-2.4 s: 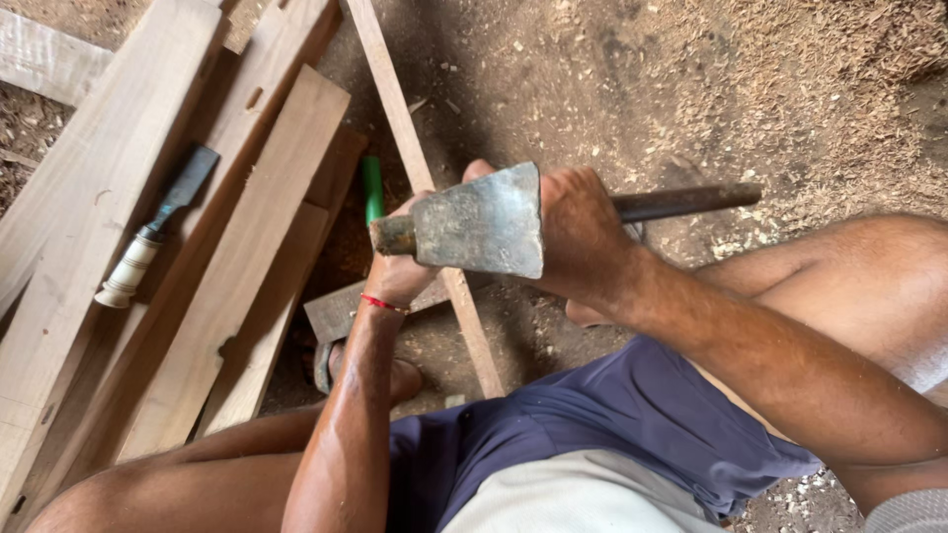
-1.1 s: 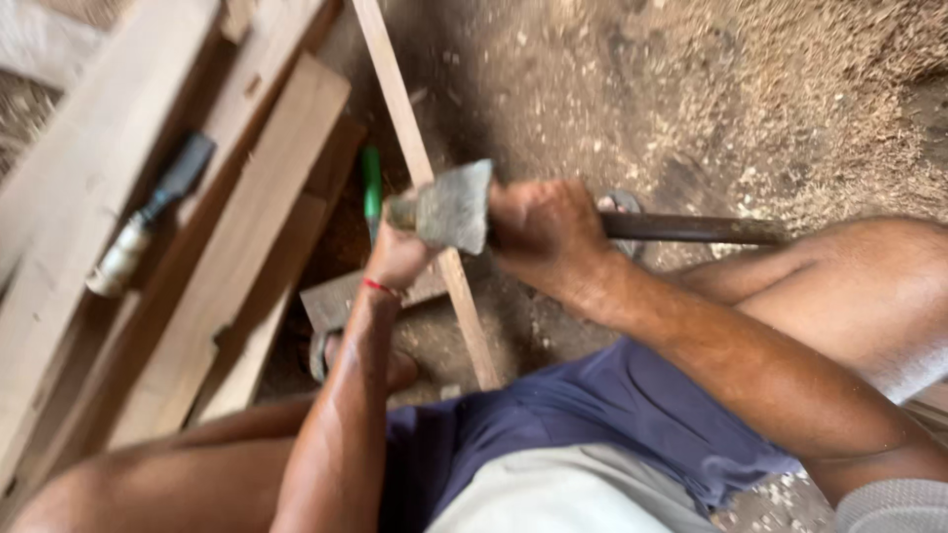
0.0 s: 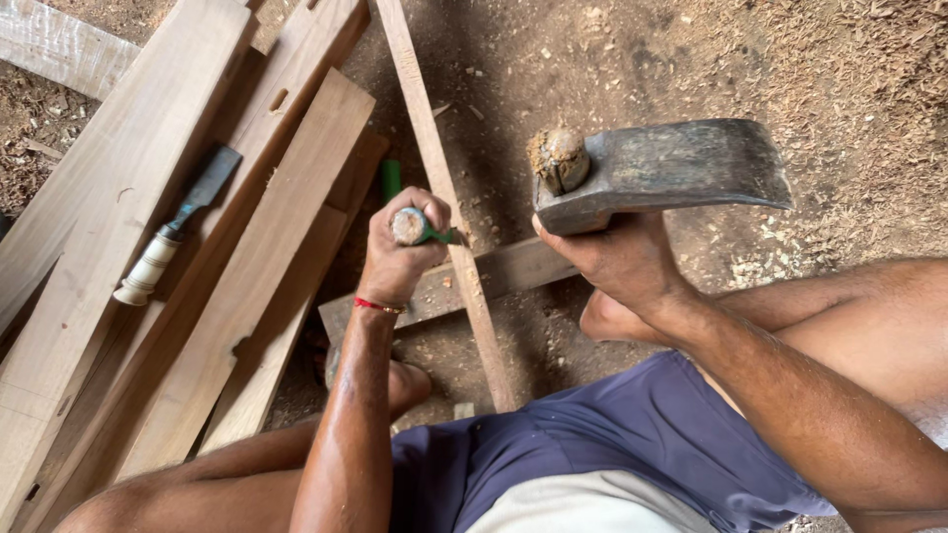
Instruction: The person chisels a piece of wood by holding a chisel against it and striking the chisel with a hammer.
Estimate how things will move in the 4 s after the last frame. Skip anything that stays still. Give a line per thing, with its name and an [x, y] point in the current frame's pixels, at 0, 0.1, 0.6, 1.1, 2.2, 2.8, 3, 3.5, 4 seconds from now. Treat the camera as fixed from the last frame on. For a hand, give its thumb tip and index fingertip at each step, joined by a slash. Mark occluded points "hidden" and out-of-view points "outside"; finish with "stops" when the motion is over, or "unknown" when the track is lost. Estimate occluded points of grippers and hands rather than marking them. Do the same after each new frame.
adze hammer with dark wooden handle: [637, 178] [636, 178] [586, 170] [518, 208] [542, 238] [519, 230] [534, 242] [610, 152] [604, 155]
short green-handled chisel: [418, 228] [420, 228] [430, 234] [432, 242] hidden hidden hidden [397, 199] [424, 248]
left hand: [443, 248]/[437, 228] [445, 249]/[437, 230] [461, 252]/[448, 234] [471, 249]/[464, 213] [490, 257]/[480, 231] [487, 248]/[479, 217] [481, 249]/[476, 217] [447, 213]/[421, 194] [454, 262]/[444, 244]
right hand: [544, 229]/[552, 213] [542, 230]/[550, 213] [521, 234]/[527, 203] [511, 212]/[503, 212] [509, 242]/[512, 247] [491, 253]/[498, 241] [510, 248]/[504, 218] [519, 224]/[532, 176] [517, 222]/[530, 173]

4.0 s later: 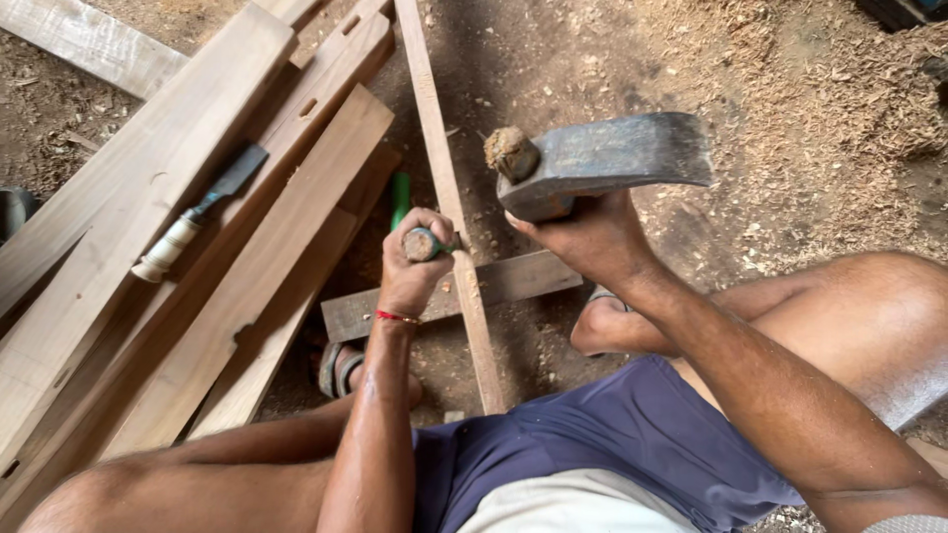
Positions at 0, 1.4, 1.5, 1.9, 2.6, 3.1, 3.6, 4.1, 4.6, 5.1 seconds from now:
adze hammer with dark wooden handle: [592, 166] [510, 217] [527, 225] [566, 175] [552, 201] [517, 227] [529, 231] [524, 241] [538, 234] [559, 229]
left hand: [452, 261]/[444, 241] [481, 245]/[459, 217] [472, 249]/[458, 217] [455, 246]/[439, 226] [469, 248]/[463, 224] [481, 238]/[464, 222] [487, 236]/[468, 209] [493, 240]/[475, 210] [496, 245]/[478, 207] [475, 238]/[467, 218]
right hand: [512, 221]/[526, 179] [503, 237]/[498, 231] [509, 246]/[504, 232] [524, 233]/[526, 197] [523, 246]/[521, 197] [494, 234]/[498, 234] [500, 234]/[497, 225] [499, 238]/[488, 221] [503, 240]/[504, 237] [512, 237]/[519, 221]

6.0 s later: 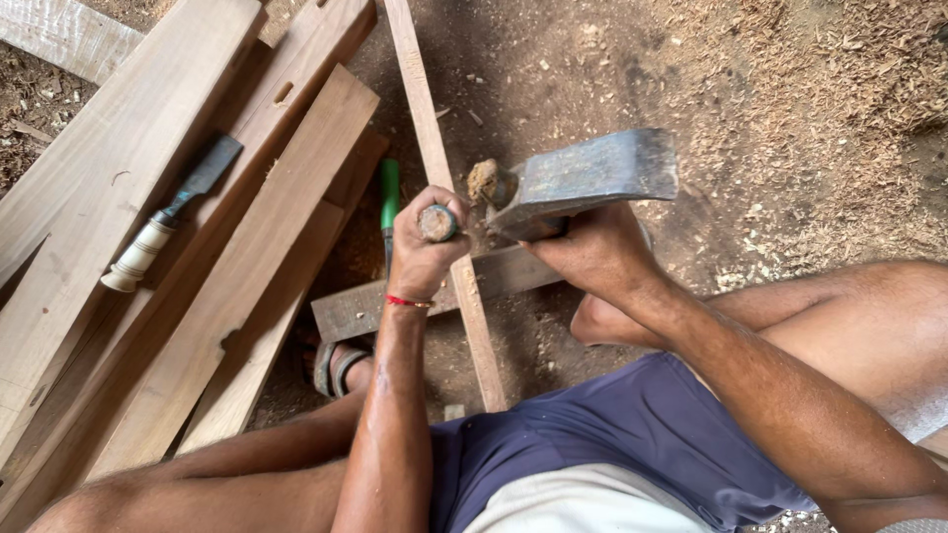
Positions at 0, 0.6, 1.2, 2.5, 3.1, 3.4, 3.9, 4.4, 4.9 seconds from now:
adze hammer with dark wooden handle: [575, 182] [539, 238] [562, 231] [584, 215] [592, 222] [585, 223] [595, 242] [583, 240] [586, 240]
short green-handled chisel: [438, 224] hidden hidden [189, 280] stops
long green-handled narrow chisel: [388, 216] [388, 216] [388, 216] [388, 216] [365, 180] [368, 165] [419, 196] [419, 179] [427, 181]
left hand: [467, 241]/[457, 222] [494, 241]/[476, 211] [491, 218]/[487, 203] [378, 243]/[367, 231] [411, 216]/[392, 182] [407, 191]/[394, 159] [457, 222]/[449, 195] [459, 207]/[450, 179] [459, 216]/[450, 185]
right hand: [522, 237]/[525, 200] [501, 240]/[502, 215] [524, 254]/[530, 223] [512, 239]/[524, 220] [512, 248]/[525, 233] [502, 254]/[516, 237] [505, 271]/[509, 265] [488, 265]/[506, 266] [487, 262]/[505, 268]

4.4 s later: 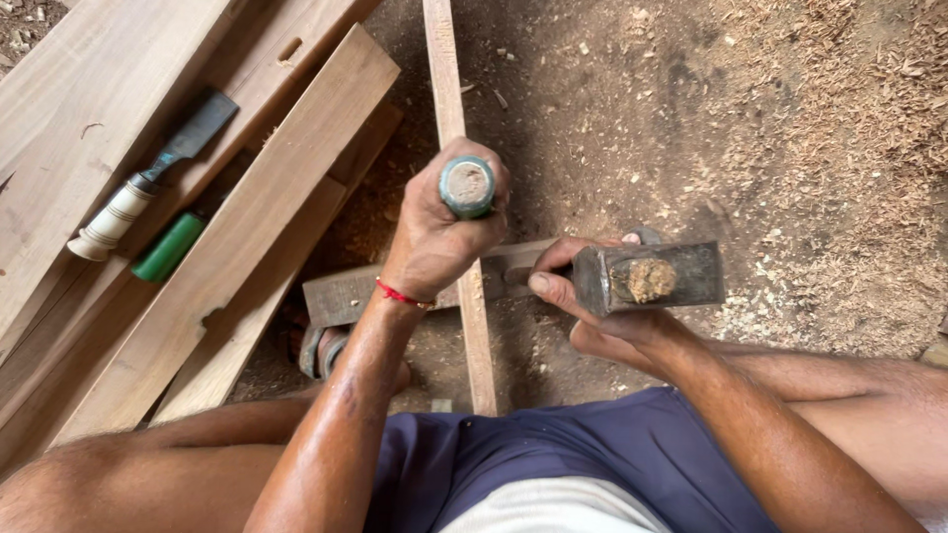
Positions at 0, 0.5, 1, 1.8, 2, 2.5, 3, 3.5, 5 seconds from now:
adze hammer with dark wooden handle: [637, 277] [641, 278] [640, 277] [711, 274] [571, 269] [608, 291] [654, 303] [650, 275] [656, 322]
long green-handled narrow chisel: [467, 190] [473, 192] [475, 200] [487, 257] [463, 266] [472, 224] [429, 195] [420, 211] [516, 213]
left hand: [501, 221]/[497, 190] [499, 230]/[496, 195] [496, 238]/[495, 206] [515, 274]/[528, 225] [512, 282]/[522, 232] [502, 233]/[489, 204] [493, 192]/[467, 186] [473, 218]/[449, 210] [555, 220]/[534, 205]
right hand: [526, 290]/[542, 290] [526, 288]/[540, 291] [526, 291]/[539, 291] [531, 294]/[545, 270] [535, 302]/[548, 274] [529, 315]/[542, 287] [550, 293]/[573, 284] [548, 264]/[570, 263] [549, 326]/[571, 314]

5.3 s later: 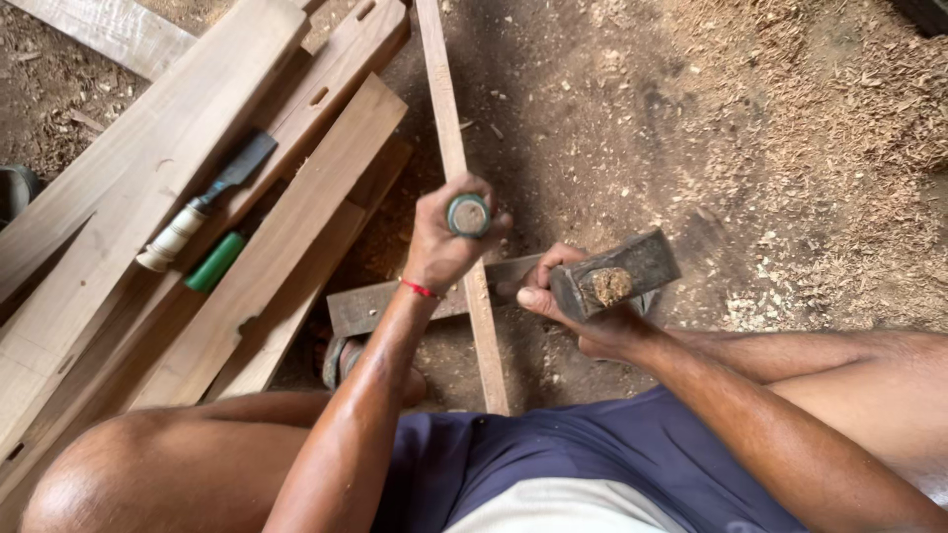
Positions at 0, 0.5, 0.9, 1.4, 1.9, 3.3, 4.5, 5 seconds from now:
adze hammer with dark wooden handle: [607, 278] [598, 282] [597, 281] [599, 276] [590, 277] [581, 269] [606, 285] [555, 240]
long green-handled narrow chisel: [468, 216] [446, 188] [457, 213] [423, 196] [452, 208] [489, 288] [411, 221] [454, 230]
left hand: [512, 221]/[494, 209] [459, 213]/[458, 171] [503, 233]/[486, 213] [459, 214]/[447, 192] [468, 238]/[476, 211] [496, 288]/[504, 267] [440, 236]/[423, 212] [499, 244]/[482, 223]
right hand: [522, 298]/[542, 291] [509, 305]/[524, 299] [509, 303]/[526, 294] [511, 296]/[526, 287] [505, 297]/[525, 290] [536, 282]/[539, 267] [509, 297]/[534, 294] [535, 242]/[532, 230]

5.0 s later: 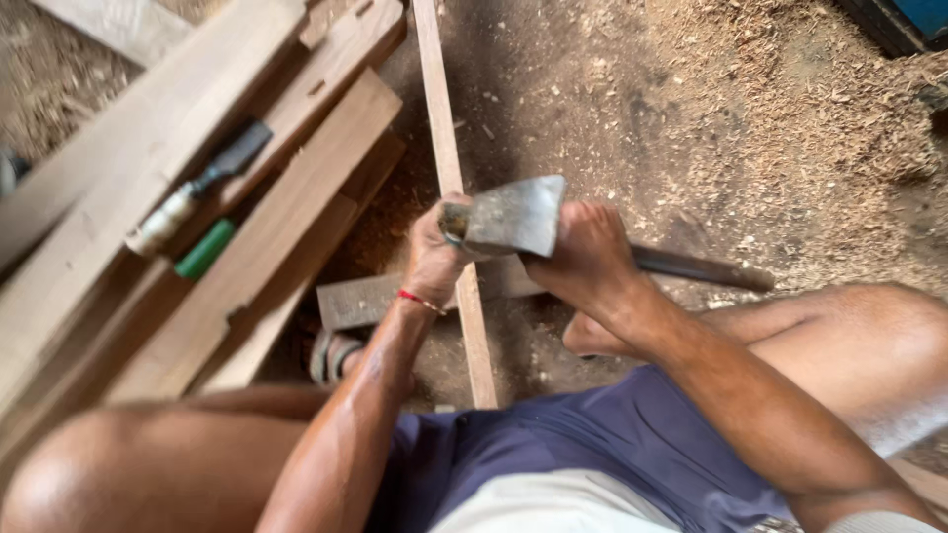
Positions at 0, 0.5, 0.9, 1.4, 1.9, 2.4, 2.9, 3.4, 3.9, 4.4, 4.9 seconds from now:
adze hammer with dark wooden handle: [548, 230] [608, 218] [643, 251] [621, 215] [634, 219] stops
long green-handled narrow chisel: [452, 227] [462, 251] [450, 164] [439, 153] [445, 149] [346, 130] [264, 213] [296, 222] [343, 278] [350, 262] [350, 262]
left hand: [494, 240]/[478, 219] [499, 239]/[474, 231] [475, 150]/[453, 146] [447, 96]/[443, 90] [458, 79]/[431, 91] [390, 80]/[372, 69] [291, 199]/[285, 165] [328, 216]/[318, 202] [366, 268]/[380, 246] [370, 275]/[380, 255] [409, 363]/[413, 350]
right hand: [529, 237]/[526, 226] [576, 224]/[574, 212] [580, 247]/[578, 240] [583, 223]/[574, 223] [495, 253]/[491, 223] [474, 256]/[479, 246] [491, 168]/[482, 156] [459, 247]/[463, 245] [502, 194]/[507, 211] [467, 230]/[487, 211] [482, 206]/[461, 222]

